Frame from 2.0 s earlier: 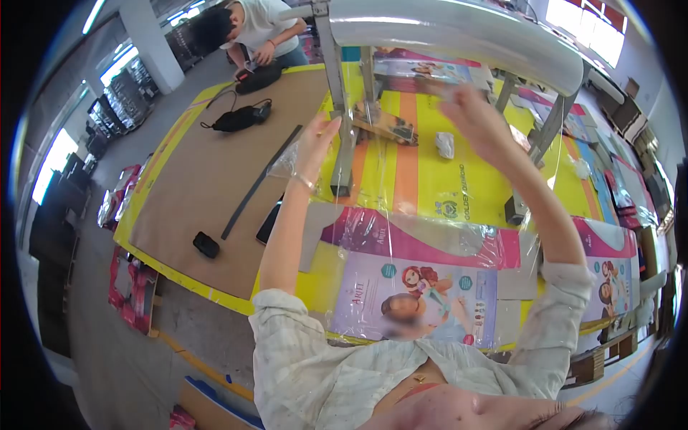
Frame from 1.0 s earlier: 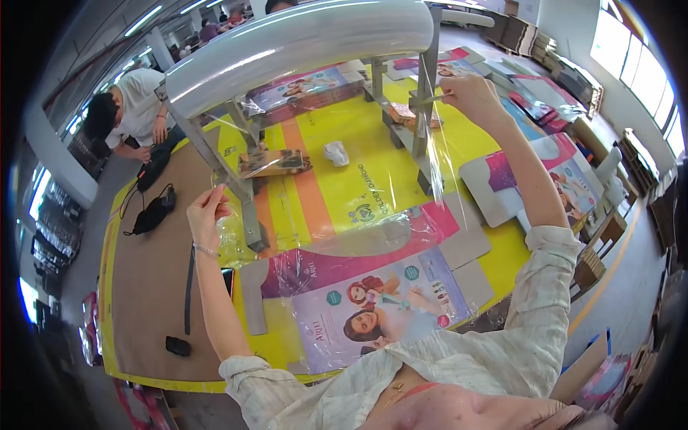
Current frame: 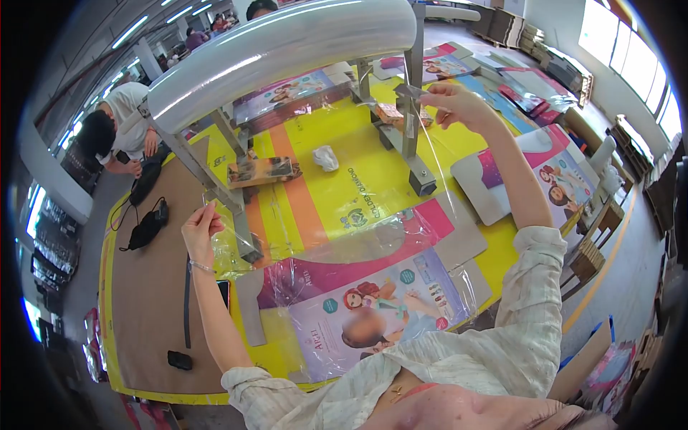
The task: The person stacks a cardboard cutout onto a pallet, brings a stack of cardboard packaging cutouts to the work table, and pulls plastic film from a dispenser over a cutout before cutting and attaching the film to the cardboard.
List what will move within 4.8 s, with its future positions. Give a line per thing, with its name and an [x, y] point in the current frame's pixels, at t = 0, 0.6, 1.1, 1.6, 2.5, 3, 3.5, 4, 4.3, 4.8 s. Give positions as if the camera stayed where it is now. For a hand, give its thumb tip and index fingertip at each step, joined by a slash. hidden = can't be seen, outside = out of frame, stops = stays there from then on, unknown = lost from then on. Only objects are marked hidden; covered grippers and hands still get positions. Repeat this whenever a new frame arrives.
small metal cutting blade: [410, 91] [381, 165] [459, 179] [497, 204] [552, 261] [492, 316] [484, 317] stops
pink printed Ariel cardboard cutout: [542, 177] [542, 177] [542, 177] [543, 184] [501, 235] [342, 325] [344, 311] [345, 315] [344, 312] [347, 309]
clear plastic film sheet: [339, 236] [359, 272] [364, 274] [368, 269] [334, 211] stops
left hand: [211, 205]/[214, 205] [258, 216]/[259, 219] [297, 247]/[288, 227] [338, 253]/[331, 228] [444, 237]/[451, 219] [222, 321]/[215, 310] [236, 310]/[231, 303] [234, 308]/[229, 299] [235, 308]/[230, 299] [241, 309]/[237, 301]
right hand: [423, 103]/[427, 105] [384, 167]/[389, 168] [458, 192]/[469, 185] [505, 218]/[503, 210] [542, 255]/[539, 259] [464, 308]/[471, 317] [460, 313]/[470, 322] [457, 318]/[467, 325] stops

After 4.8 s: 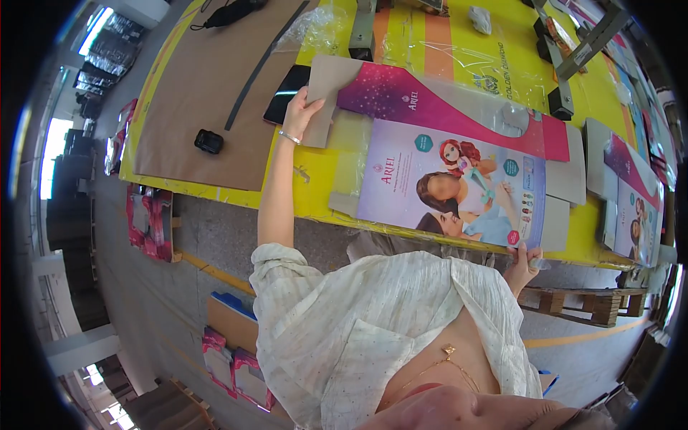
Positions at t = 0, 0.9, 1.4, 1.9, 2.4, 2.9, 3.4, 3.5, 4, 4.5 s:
small metal cutting blade: [542, 263] [535, 269] [539, 266] [543, 263] [555, 262] [538, 254] [555, 256] [571, 232] [521, 69] [562, 161]
clear plastic film sheet: [457, 67] [457, 67] [457, 67] [457, 67] [457, 67] [457, 67] [457, 67] [457, 67] [458, 79] [462, 115]
left hand: [323, 101]/[322, 91] [319, 94]/[316, 84] [330, 100]/[322, 87] [320, 111]/[306, 106] [330, 191]/[328, 204] [341, 197]/[332, 206] [334, 194]/[318, 193] [346, 176]/[336, 166] [393, 27]/[391, 27] [370, 89]/[374, 81]

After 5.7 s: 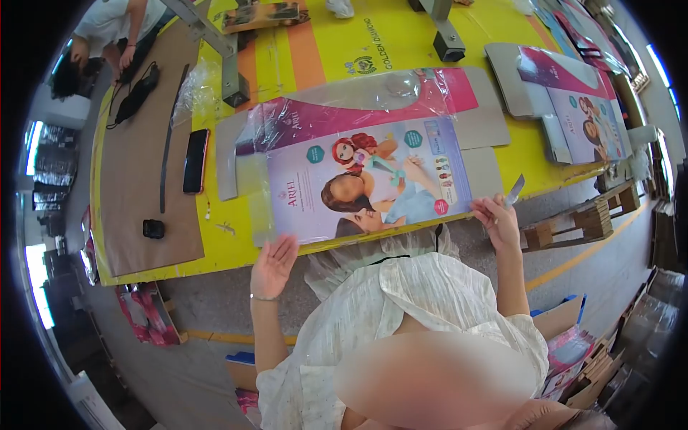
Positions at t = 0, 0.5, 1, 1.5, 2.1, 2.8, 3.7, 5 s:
small metal cutting blade: [515, 190] [487, 218] outside outside [495, 225] hidden outside [409, 24]
clear plastic film sheet: hidden hidden outside [336, 31] [361, 162] [339, 87] [327, 84] [353, 130]
left hand: [262, 245]/[277, 242] [300, 241]/[277, 205] outside [182, 48]/[193, 45] [295, 267]/[299, 267] [269, 254]/[276, 261] [182, 33]/[187, 37] [252, 59]/[251, 66]
right hand: [487, 200]/[498, 208] [473, 203]/[478, 205] outside outside/[504, 8] [476, 225]/[485, 234] [580, 123]/[573, 121] outside [414, 25]/[420, 30]

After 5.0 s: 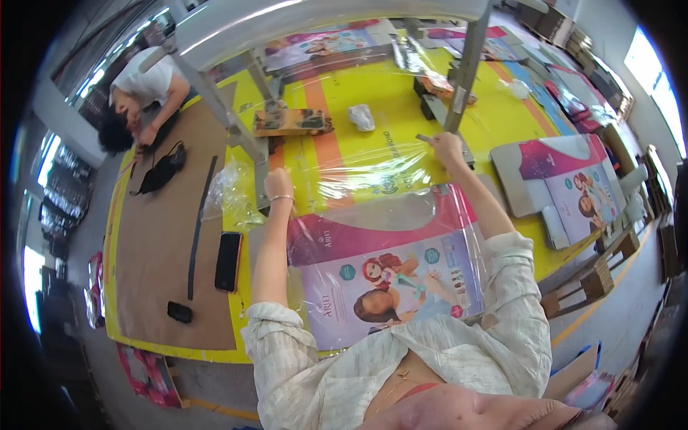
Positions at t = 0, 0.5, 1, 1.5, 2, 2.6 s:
small metal cutting blade: [425, 139] [523, 187] [520, 215] [539, 204] [548, 244] [554, 299]
pink printed Ariel cardboard cutout: [564, 185] [564, 185] [573, 188] [573, 192] [537, 213] [401, 234]
clear plastic film sheet: [376, 242] [386, 242] [399, 244] stops
left hand: [284, 170]/[282, 177] [317, 189]/[313, 166] [378, 205]/[381, 186] [437, 223]/[437, 207] [480, 206]/[480, 196] [233, 237]/[228, 224]
right hand: [429, 141]/[434, 144] [520, 201]/[533, 193] [528, 218]/[531, 215] [543, 211]/[543, 204] [570, 255]/[569, 252] [532, 284]/[532, 297]

